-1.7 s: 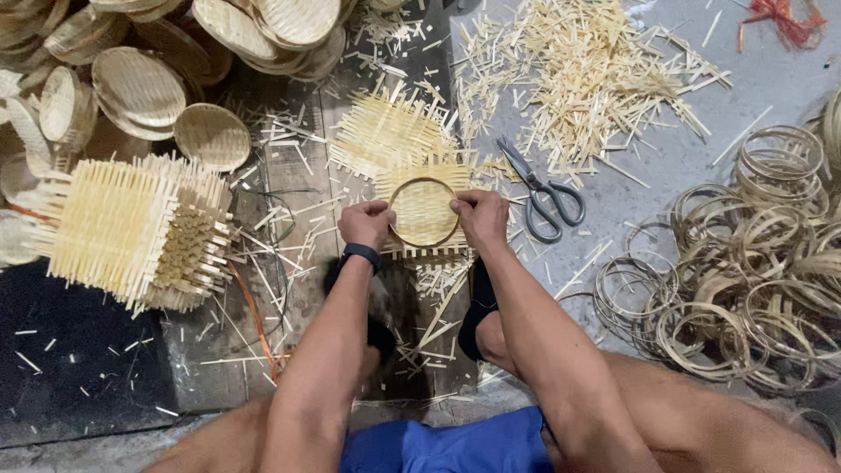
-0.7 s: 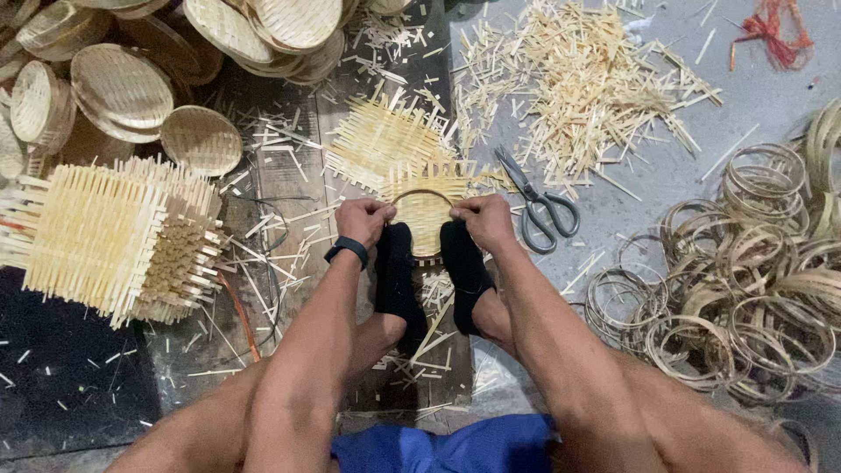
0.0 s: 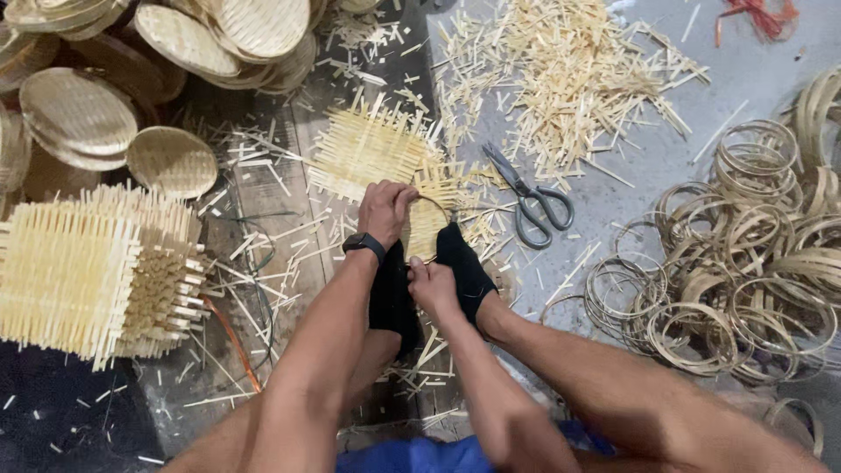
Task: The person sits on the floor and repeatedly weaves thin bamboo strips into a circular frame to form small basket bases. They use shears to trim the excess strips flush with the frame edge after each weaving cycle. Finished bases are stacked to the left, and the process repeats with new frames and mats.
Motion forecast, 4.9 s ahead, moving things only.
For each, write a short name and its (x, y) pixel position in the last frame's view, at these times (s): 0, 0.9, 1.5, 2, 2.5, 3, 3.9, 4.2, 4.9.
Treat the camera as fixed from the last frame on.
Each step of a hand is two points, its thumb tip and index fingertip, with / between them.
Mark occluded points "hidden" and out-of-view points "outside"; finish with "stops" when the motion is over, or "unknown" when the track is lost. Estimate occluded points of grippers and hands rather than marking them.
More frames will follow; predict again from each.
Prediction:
large metal shears: (526, 196) (526, 196) (526, 196) (526, 196) (517, 211) (519, 253) (491, 243) (483, 230) (479, 228)
woven bamboo mat: (426, 226) (418, 231) (415, 234) (431, 252) (418, 265) (425, 256) (414, 223) stops
woven bamboo mat: (372, 154) (372, 154) (372, 154) (372, 154) (304, 172) (281, 180) stops
round wooden mold with block handle: hidden hidden hidden (428, 245) (416, 265) (422, 256) (414, 230) stops
left hand: (410, 192)/(412, 191) (398, 195)/(387, 202) (395, 207)/(385, 219) (441, 287)/(439, 270) (336, 211)/(315, 187) (422, 267)/(437, 231) (427, 237)/(406, 212) (432, 241)/(418, 212) (434, 243)/(423, 202)
right hand: (412, 260)/(411, 279) (429, 203)/(429, 210) (441, 197)/(444, 204) (577, 220)/(579, 217) (527, 248)/(541, 225) (512, 279)/(532, 274) (507, 257)/(517, 250) (497, 249)/(511, 236) (486, 242)/(505, 225)

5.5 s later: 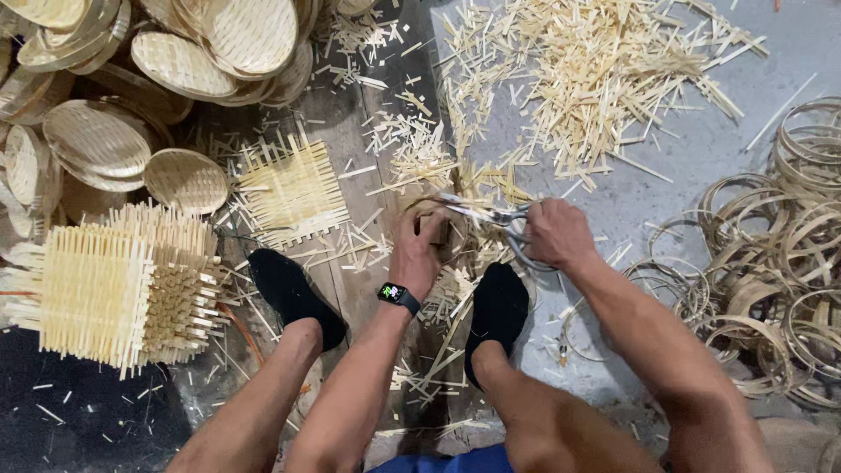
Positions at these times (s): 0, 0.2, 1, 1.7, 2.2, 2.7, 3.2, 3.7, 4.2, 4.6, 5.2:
large metal shears: (501, 218) (505, 220) (508, 215) (497, 213) (498, 216) (553, 196) (560, 197) stops
woven bamboo mat: (432, 221) (435, 222) (433, 222) (439, 228) (445, 233) (447, 234) (447, 243) (446, 241) (445, 243) (442, 236) (291, 128)
thin bamboo ring: hidden hidden hidden hidden hidden hidden (448, 242) (447, 241) (446, 243) (441, 237) (285, 129)
round wooden mold with block handle: (432, 227) (435, 229) (433, 227) (439, 234) (445, 240) (444, 238) (447, 247) (446, 239) (445, 243) (457, 235) (482, 247)
left hand: (424, 245)/(441, 209) (451, 243)/(445, 211) (450, 251)/(447, 217) (445, 251)/(440, 218) (432, 251)/(458, 231) (437, 253)/(436, 216) (428, 225)/(423, 223) (410, 223)/(411, 235) (429, 260)/(432, 263) (440, 234)/(435, 224) (231, 145)/(274, 158)
right hand: (528, 230)/(540, 218) (522, 231)/(542, 215) (538, 227)/(551, 215) (508, 231)/(535, 208) (516, 234)/(532, 211) (556, 225)/(585, 206) (474, 224)/(477, 226) (495, 217)/(481, 229) (476, 246)/(478, 249) (452, 256)/(469, 249) (496, 250)/(485, 258)

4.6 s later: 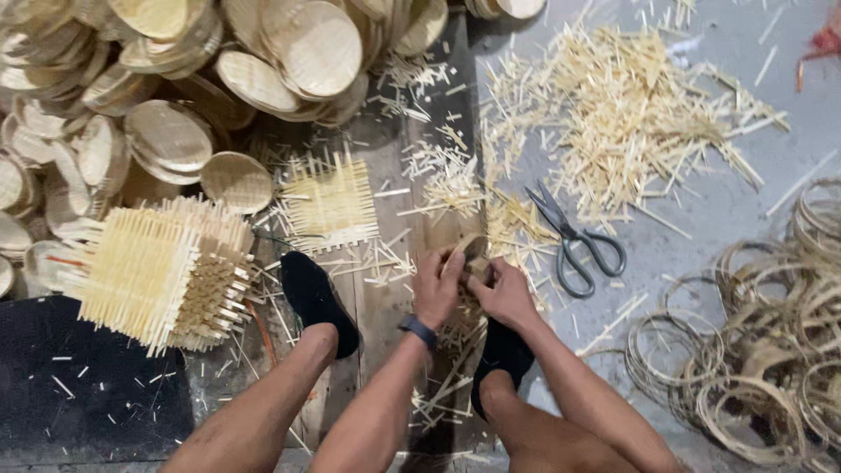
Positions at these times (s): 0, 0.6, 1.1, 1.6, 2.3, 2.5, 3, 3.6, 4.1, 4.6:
woven bamboo mat: (460, 261) (330, 150) hidden hidden hidden hidden hidden hidden hidden hidden
woven bamboo mat: (327, 202) (327, 202) (327, 202) (327, 213) (426, 226) (450, 251) (456, 259) (458, 251) (464, 248) (470, 273)
thin bamboo ring: (460, 261) (330, 150) hidden hidden hidden hidden hidden hidden hidden hidden
round wooden mold with block handle: (474, 263) (496, 277) (468, 284) (452, 265) hidden hidden hidden hidden hidden hidden
left hand: (460, 257)/(455, 249) (281, 159)/(315, 175) (449, 269)/(450, 278) (331, 230)/(295, 226) (391, 252)/(374, 240) (423, 271)/(398, 246) (427, 267)/(419, 261) (443, 288)/(433, 284) (451, 289)/(447, 289) (485, 312)/(476, 336)
right hand: (469, 281)/(485, 276) (512, 279)/(500, 285) (491, 278)/(478, 283) (472, 267)/(469, 259) (498, 247)/(488, 248) (492, 259)/(494, 260) (491, 274)/(489, 263) (489, 268)/(502, 277) (602, 240)/(611, 235) (749, 337)/(755, 342)

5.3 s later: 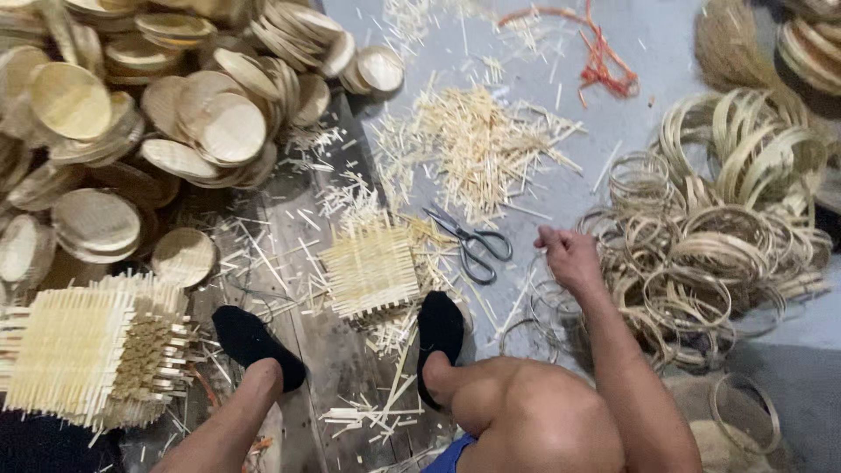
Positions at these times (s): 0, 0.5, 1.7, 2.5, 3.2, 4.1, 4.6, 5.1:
thin bamboo ring: hidden (528, 234) (369, 386) (336, 286) (362, 309) (367, 281) (374, 266) (372, 266)
left hand: (312, 364)/(313, 349) (265, 366)/(301, 361) (286, 299)/(332, 342) (276, 264)/(294, 269) (326, 258)/(317, 282) (321, 261)/(323, 263) (344, 273)/(338, 267) (345, 275)/(339, 269)
right hand: (542, 232)/(541, 239) (508, 219)/(510, 204) (332, 362)/(322, 340) (379, 234)/(366, 255) (364, 248)/(392, 275) (387, 251)/(387, 246) (398, 253)/(404, 244) (396, 251)/(401, 245)

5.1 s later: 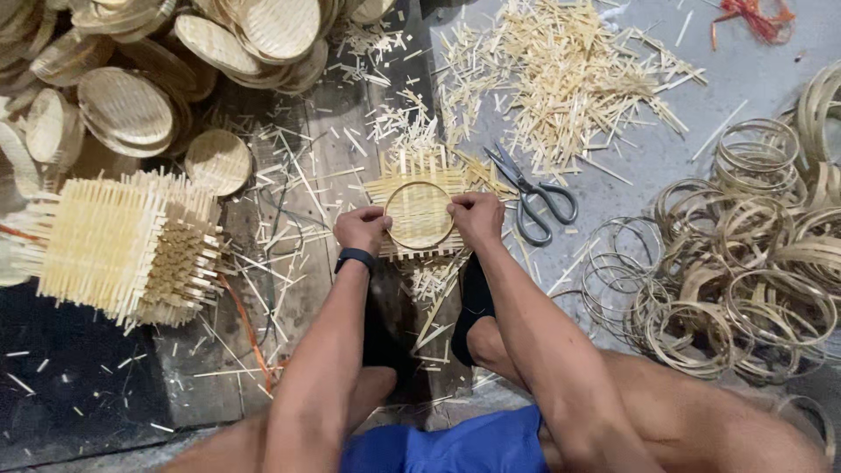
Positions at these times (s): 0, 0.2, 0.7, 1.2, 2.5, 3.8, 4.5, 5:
large metal shears: (530, 192) (530, 192) (530, 192) (530, 192) (530, 192) (517, 195) (487, 212) (474, 202)
left hand: (387, 219)/(381, 211) (387, 219)/(379, 210) (389, 213)/(383, 209) (397, 206)/(390, 200) (391, 183)/(384, 185) (411, 233)/(394, 201) (420, 222)/(413, 186) (418, 221)/(421, 186)
right hand: (450, 206)/(456, 200) (452, 207)/(458, 202) (452, 206)/(457, 202) (447, 211)/(451, 217) (411, 169)/(418, 174) (523, 233)/(542, 208) (487, 232)/(506, 212) (488, 221)/(502, 204)

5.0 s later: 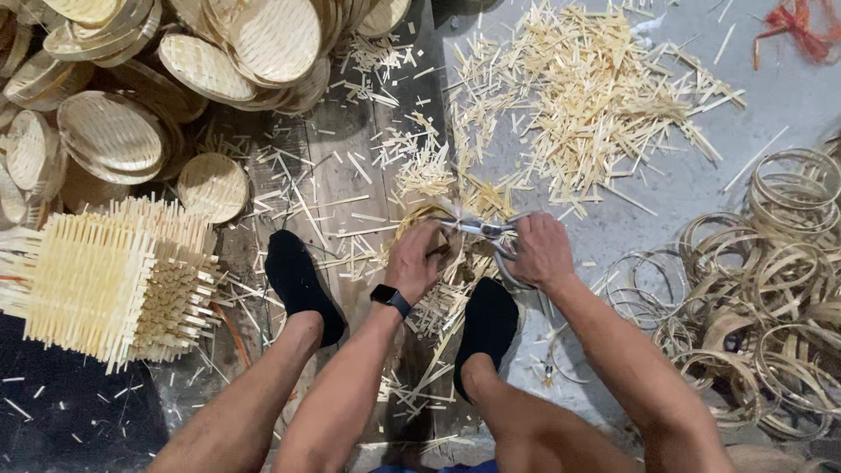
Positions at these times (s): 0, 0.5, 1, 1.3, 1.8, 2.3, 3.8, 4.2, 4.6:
large metal shears: (493, 233) (484, 226) (483, 225) (492, 229) (481, 227) (479, 224) (534, 215) (550, 214) (550, 214)
woven bamboo mat: (428, 233) (425, 226) (427, 231) (429, 229) (431, 229) (429, 235) (433, 241) (437, 257) (440, 262)
round wooden mold with block handle: (430, 239) (428, 234) (429, 237) (430, 235) (432, 237) (429, 241) (433, 242) (437, 261) (440, 262)
left hand: (434, 254)/(435, 219) (444, 246)/(445, 218) (431, 253)/(433, 221) (421, 254)/(439, 227) (432, 256)/(429, 222) (417, 254)/(437, 227) (441, 260)/(433, 225) (422, 234)/(417, 226) (425, 239)/(415, 234)
right hand: (508, 250)/(524, 231) (508, 244)/(521, 227) (495, 243)/(520, 229) (502, 245)/(528, 225) (501, 242)/(520, 225) (498, 244)/(519, 224) (535, 241)/(562, 231) (465, 248)/(474, 249) (466, 244)/(477, 252)

